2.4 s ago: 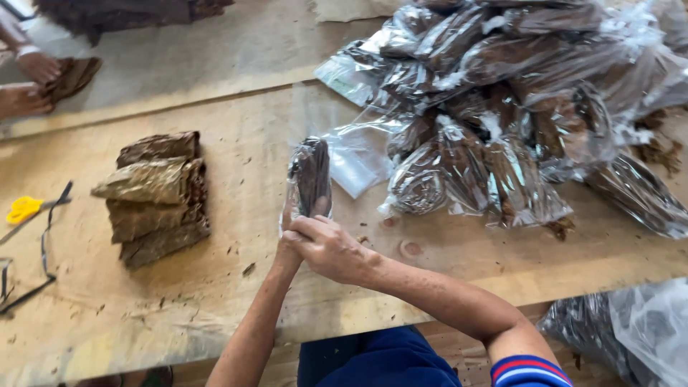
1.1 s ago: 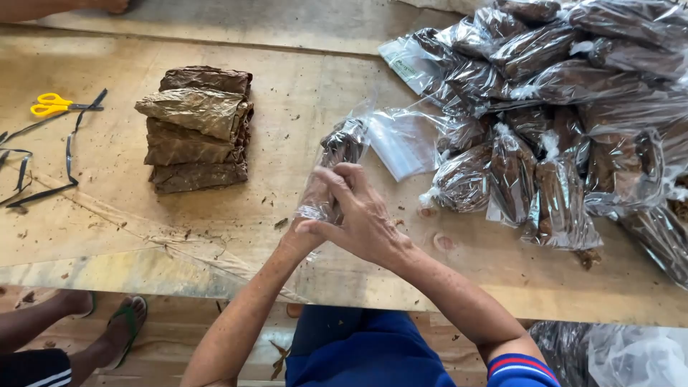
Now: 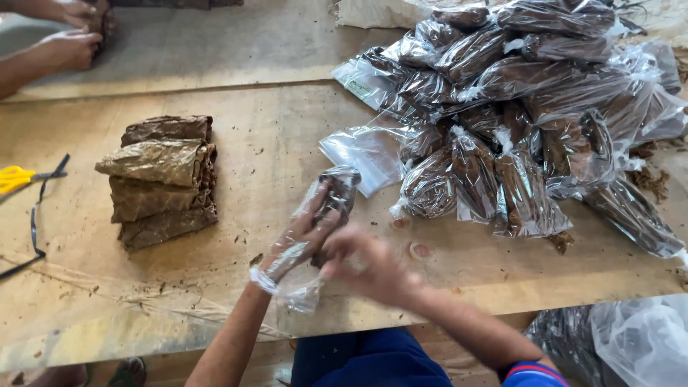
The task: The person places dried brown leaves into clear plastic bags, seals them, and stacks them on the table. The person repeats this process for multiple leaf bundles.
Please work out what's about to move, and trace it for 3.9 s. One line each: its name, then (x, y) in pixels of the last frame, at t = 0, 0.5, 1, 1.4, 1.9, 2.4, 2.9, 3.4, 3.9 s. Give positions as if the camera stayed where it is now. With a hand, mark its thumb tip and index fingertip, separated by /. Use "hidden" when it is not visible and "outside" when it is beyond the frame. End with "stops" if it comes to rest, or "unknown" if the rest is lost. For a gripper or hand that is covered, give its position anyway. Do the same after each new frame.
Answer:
dark brown leaf bundle: (333, 213) (330, 200) (383, 125) (312, 125) (296, 112) (247, 140) (297, 212) (322, 181) (299, 189)
clear plastic bag: (317, 228) (316, 210) (363, 128) (287, 116) (278, 99) (227, 125) (289, 192) (318, 149) (313, 170)
left hand: (340, 217)/(333, 180) (337, 190)/(334, 176) (290, 207)/(274, 173) (257, 117)/(259, 110) (248, 72)/(226, 72) (139, 94)/(131, 113) (246, 133)/(238, 127) (308, 139)/(297, 134) (301, 142)/(291, 131)
right hand: (325, 270)/(332, 247) (331, 186)/(317, 189) (393, 118)/(381, 111) (348, 113)/(340, 111) (352, 117)/(349, 110) (304, 165)/(305, 144) (304, 185)/(294, 171) (335, 136)/(337, 119) (437, 90)/(414, 86)

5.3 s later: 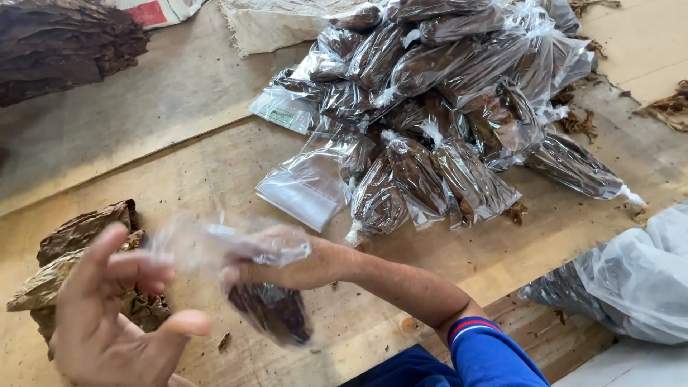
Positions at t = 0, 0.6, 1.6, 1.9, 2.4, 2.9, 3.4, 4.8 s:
dark brown leaf bundle: (269, 301) (282, 330) (276, 261) (281, 256) (310, 212) (293, 250) hidden (337, 285)
clear plastic bag: (258, 279) (267, 322) (282, 249) (286, 244) (315, 208) (296, 223) (231, 291) (322, 278)
left hand: (207, 319)/(127, 238) (221, 271)/(221, 255) (271, 242)/(252, 228) (285, 241)/(262, 214) (299, 279)/(279, 199) (290, 253)/(249, 213) (322, 264)/(299, 253) (270, 264)/(258, 275)
right hand: (229, 278)/(229, 282) (227, 355)/(232, 352) (300, 177)/(300, 185) (297, 167)/(303, 176) (337, 131)/(331, 130) (277, 190)/(287, 208) (321, 278)/(313, 269) (291, 282)/(308, 265)

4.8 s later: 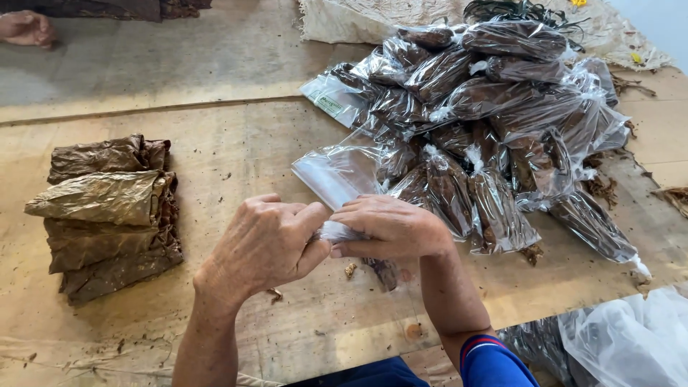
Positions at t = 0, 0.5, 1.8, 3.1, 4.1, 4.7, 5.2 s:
dark brown leaf bundle: (378, 267) (340, 247) (316, 229) (324, 185) (315, 203) (309, 211) (405, 148)
clear plastic bag: (365, 256) (337, 239) (316, 221) (333, 171) (316, 198) (302, 205) (403, 144)
left hand: (322, 229)/(306, 237) (311, 213)/(288, 225) (311, 173)/(315, 175) (312, 178)/(312, 172) (314, 177)/(309, 171) (229, 155)/(214, 167) (255, 180)/(240, 171)
right hand: (334, 253)/(351, 241) (343, 219)/(347, 210) (333, 180)/(330, 166) (322, 165)/(318, 157) (329, 166)/(318, 157) (287, 241)/(281, 202) (400, 148)/(405, 136)

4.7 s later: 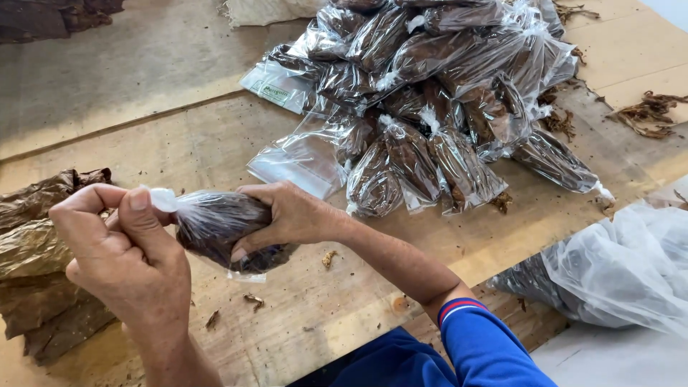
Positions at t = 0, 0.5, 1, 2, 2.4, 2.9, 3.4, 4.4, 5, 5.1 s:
dark brown leaf bundle: (237, 231) (357, 123) (436, 153) (434, 147) stops
clear plastic bag: (226, 227) (354, 118) (436, 153) (434, 147) stops
clear plastic bag: hidden hidden (212, 207) (263, 170) (72, 276) (155, 251) (197, 232) (191, 264) (193, 296) (198, 290)
left hand: (134, 187)/(124, 203) (170, 210)/(152, 203) (170, 215)/(160, 224) (193, 212)/(178, 232) (209, 208)/(179, 193) (240, 203)/(223, 202) (243, 209)/(226, 215) (180, 188)/(181, 180) (231, 192)/(232, 200) (237, 192)/(233, 191)
right hand: (237, 259)/(225, 218) (344, 130)/(347, 116) (376, 149)/(389, 115) (358, 122)/(367, 122) (259, 155)/(260, 148) (264, 183)/(270, 177) (261, 178)/(267, 171) (261, 187)/(262, 179) (259, 173)/(259, 163) (265, 159)/(267, 152)

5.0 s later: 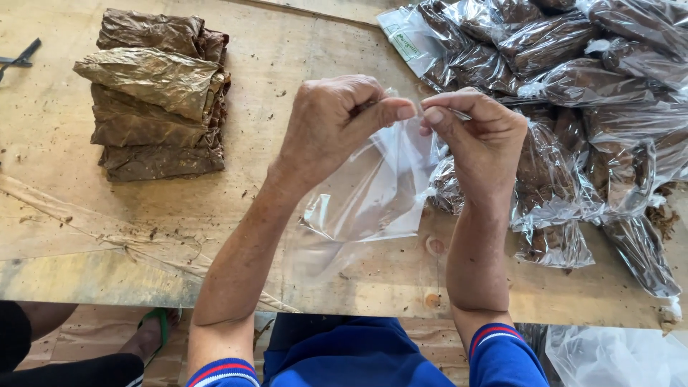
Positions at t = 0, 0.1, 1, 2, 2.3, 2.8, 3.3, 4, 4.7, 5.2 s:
clear plastic bag: (368, 193) (378, 190) (386, 200) (389, 165) (404, 173) (394, 169) (386, 163) (355, 117) (375, 127) (353, 125)
left hand: (407, 115)/(387, 124) (408, 119)/(391, 116) (416, 109)/(402, 127) (394, 95)/(379, 94) (422, 127)/(419, 122) (393, 128)/(391, 105) (379, 115)/(377, 92) (341, 97)/(332, 98) (315, 150)/(324, 155) (319, 138)/(320, 141)
right hand: (426, 112)/(429, 102) (438, 101)/(441, 96) (408, 125)/(413, 121) (398, 137)/(391, 127) (384, 136)/(388, 124) (383, 143)/(376, 140) (401, 127)/(391, 93) (381, 132)/(382, 108) (393, 130)/(389, 129) (353, 160)/(360, 143)

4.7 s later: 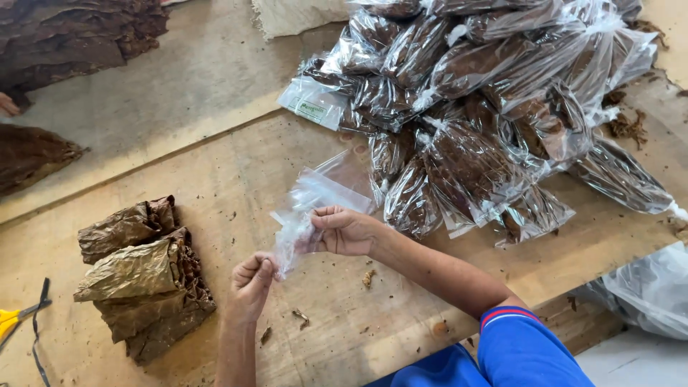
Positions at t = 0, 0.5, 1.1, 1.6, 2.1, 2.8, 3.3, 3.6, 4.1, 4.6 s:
clear plastic bag: (295, 231) (283, 239) (290, 233) (290, 237) (294, 229) (276, 240) (298, 212) (301, 212) (300, 221) (300, 239)
light tan folded leaf bundle: (129, 273) (129, 273) (129, 273) (144, 274) (129, 280) (309, 309) (304, 291) (313, 292) (312, 291) (317, 305)
left hand: (265, 265)/(274, 265) (263, 254)/(265, 257) (147, 277)/(149, 263) (128, 300)/(133, 264) (131, 315)/(112, 285) (312, 310)/(312, 274) (306, 283)/(293, 250) (320, 280)/(302, 246) (318, 275)/(300, 242) (317, 280)/(312, 258)
right hand: (312, 224)/(307, 224) (307, 245)/(305, 228) (315, 235)/(316, 218) (314, 232)/(316, 224) (309, 245)/(311, 226) (298, 260)/(291, 247) (317, 248)/(312, 221) (321, 232)/(327, 226) (313, 266)/(326, 256) (297, 286)/(306, 280)

